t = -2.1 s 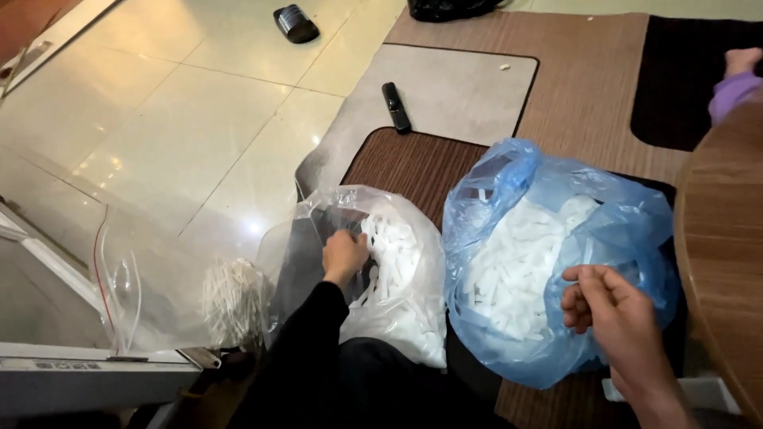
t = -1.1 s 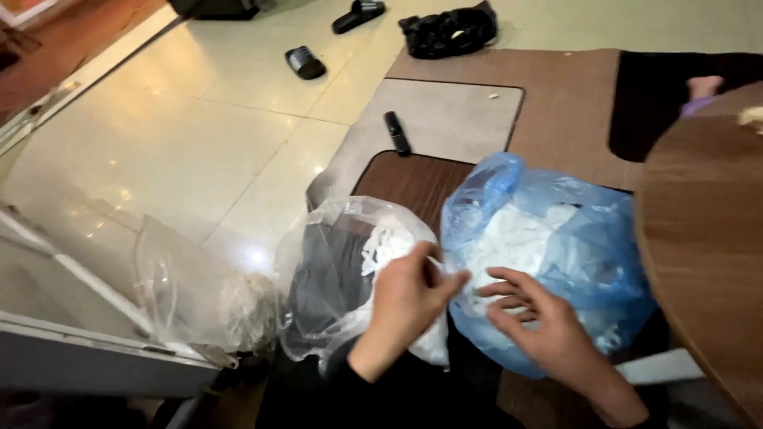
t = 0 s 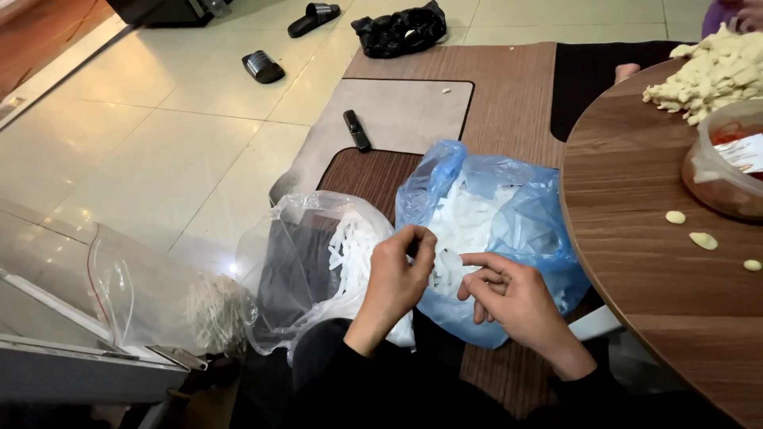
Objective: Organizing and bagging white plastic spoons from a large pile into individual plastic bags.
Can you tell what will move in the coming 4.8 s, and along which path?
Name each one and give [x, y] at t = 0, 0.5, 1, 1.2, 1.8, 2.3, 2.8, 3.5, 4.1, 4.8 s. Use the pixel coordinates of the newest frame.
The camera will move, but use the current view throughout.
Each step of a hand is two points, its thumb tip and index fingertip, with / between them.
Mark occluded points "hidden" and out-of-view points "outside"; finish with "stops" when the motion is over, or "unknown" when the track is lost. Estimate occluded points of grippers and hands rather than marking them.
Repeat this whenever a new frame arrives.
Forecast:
white plastic spoon with a dark speck: [458, 256] [456, 257] [462, 257] [467, 253] [481, 273] [488, 274] [487, 268] [490, 274] [481, 286] hidden
left hand: [435, 245]/[437, 248] [447, 256]/[453, 248] [452, 245]/[457, 244] [457, 248]/[460, 240] [467, 252]/[469, 244] [475, 258]/[476, 252] [480, 262]/[479, 258] [484, 276]/[487, 268] [475, 268]/[474, 259] [445, 244]/[447, 240]
right hand: [470, 284]/[459, 264] [471, 283]/[461, 256] [471, 282]/[463, 252] [475, 278]/[468, 249] [484, 270]/[472, 250] [491, 275]/[482, 254] [489, 276]/[477, 273] [493, 270]/[489, 264] [514, 256]/[487, 256] [523, 247]/[493, 246]

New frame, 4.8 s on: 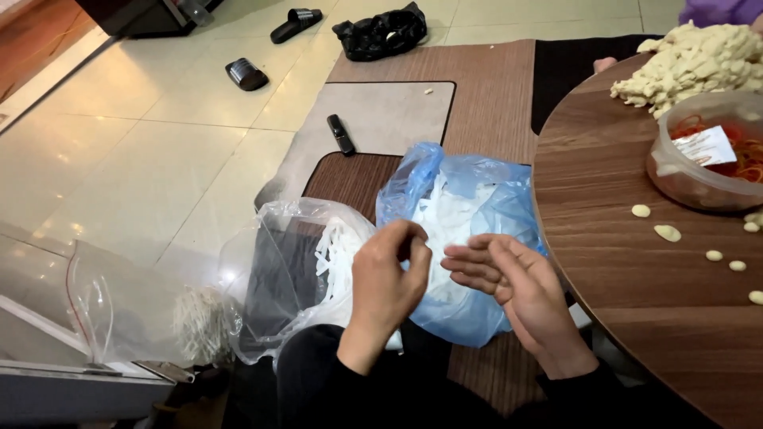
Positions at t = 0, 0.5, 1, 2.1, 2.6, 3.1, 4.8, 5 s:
left hand: [419, 245]/[421, 242] [447, 239]/[442, 232] [453, 209]/[449, 163] [479, 297]/[480, 290] [434, 278]/[432, 261] [341, 277]/[315, 260] unknown
right hand: [497, 244]/[469, 244] [495, 218]/[485, 250] [441, 271]/[451, 249] [474, 238]/[443, 241] [507, 231]/[471, 234] [526, 239]/[511, 249] [529, 220]/[509, 230] [524, 224]/[505, 238]

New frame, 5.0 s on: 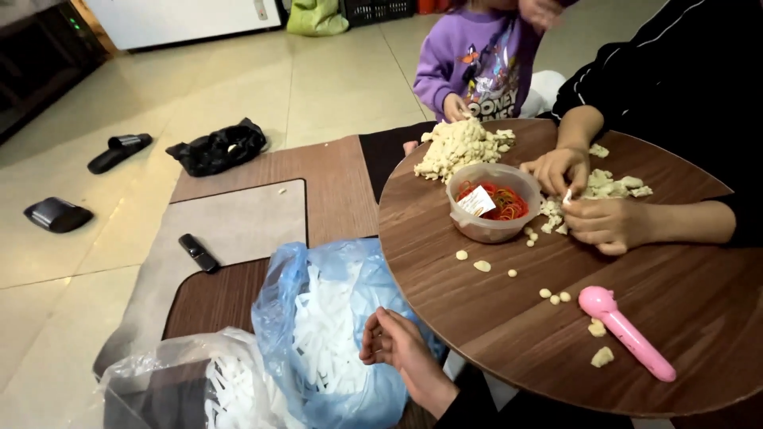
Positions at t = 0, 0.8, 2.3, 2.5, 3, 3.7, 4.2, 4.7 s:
small bunch of white plastic spoons: hidden hidden [229, 327] [314, 313] [317, 323] [362, 334] [378, 344] [381, 345]
right hand: [381, 312]/[370, 331] [374, 328]/[360, 345] [326, 347]/[304, 363] [348, 317]/[315, 340] [343, 344]/[322, 346] [393, 305]/[351, 331] [399, 308]/[371, 344] [401, 309]/[368, 329]

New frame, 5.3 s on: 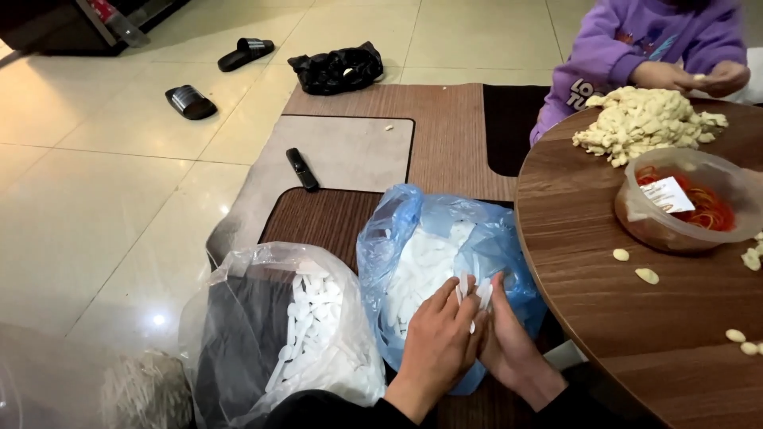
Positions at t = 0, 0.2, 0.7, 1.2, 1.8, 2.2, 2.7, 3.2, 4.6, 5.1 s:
white plastic spoon: hidden hidden hidden hidden [446, 297] [398, 256] hidden hidden hidden hidden
left hand: [484, 316]/[477, 293] [487, 323]/[480, 286] [481, 317]/[480, 284] [473, 309]/[467, 275] [443, 283]/[438, 250] [403, 280]/[396, 250] [420, 280]/[408, 252] [378, 273]/[375, 263] [403, 267]/[402, 270] [386, 270]/[383, 253]
right hand: [503, 276]/[458, 287] [501, 276]/[457, 290] [489, 274]/[468, 305] [477, 281]/[465, 317] [473, 286]/[465, 309] [472, 288]/[467, 304] [453, 302]/[448, 311] [465, 292]/[462, 302] [455, 265]/[451, 266] unknown

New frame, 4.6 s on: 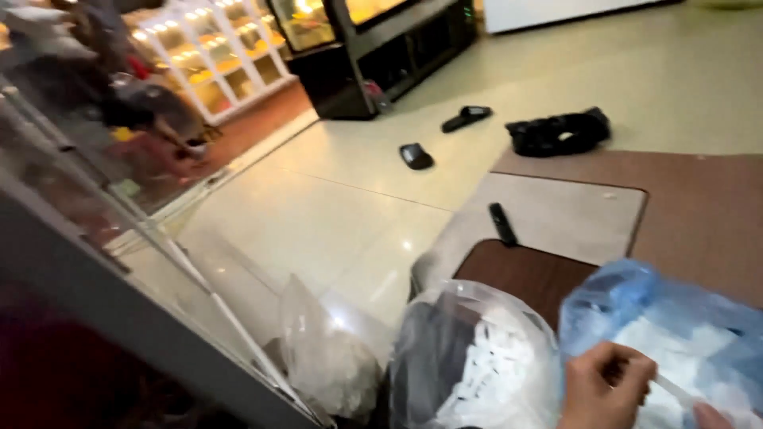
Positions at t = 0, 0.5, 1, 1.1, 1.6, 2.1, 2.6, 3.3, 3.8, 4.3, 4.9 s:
small bunch of white plastic spoons: hidden hidden hidden [752, 414] outside outside outside outside outside outside hidden
white plastic spoon: hidden hidden hidden hidden hidden hidden hidden hidden [714, 415] [650, 393] hidden
left hand: [645, 367]/[642, 371] [624, 361]/[624, 341] [678, 396]/[667, 396] [682, 398]/[678, 402] [651, 377]/[659, 392] [617, 347]/[626, 352] [701, 408]/[696, 387] [659, 379]/[664, 371] [699, 414]/[698, 380] [649, 389]/[661, 376] [710, 421]/[711, 425]

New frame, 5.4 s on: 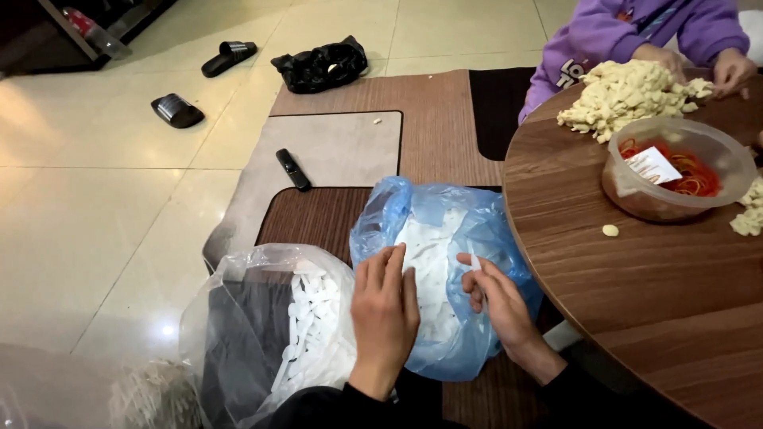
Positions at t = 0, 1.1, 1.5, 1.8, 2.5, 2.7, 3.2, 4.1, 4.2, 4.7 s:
white plastic spoon: [475, 262] [399, 262] hidden hidden hidden hidden hidden hidden hidden hidden
large handful of white plastic spoons: hidden hidden hidden hidden hidden hidden hidden [247, 308] [242, 305] [418, 260]
left hand: [406, 276]/[404, 253] [377, 273]/[370, 252] [338, 262]/[348, 293] [240, 296]/[266, 302] [333, 305]/[287, 285] [338, 309]/[291, 290] [318, 311]/[290, 277] [270, 311]/[236, 305] [260, 301]/[227, 299] [412, 260]/[386, 255]
right hand: [478, 273]/[456, 258] [470, 272]/[471, 303] [481, 271]/[470, 271] [480, 265]/[469, 292] [460, 269]/[451, 302] [455, 270]/[446, 299] [458, 274]/[447, 293] [450, 293]/[441, 304] [444, 304]/[436, 308] [410, 342]/[427, 266]

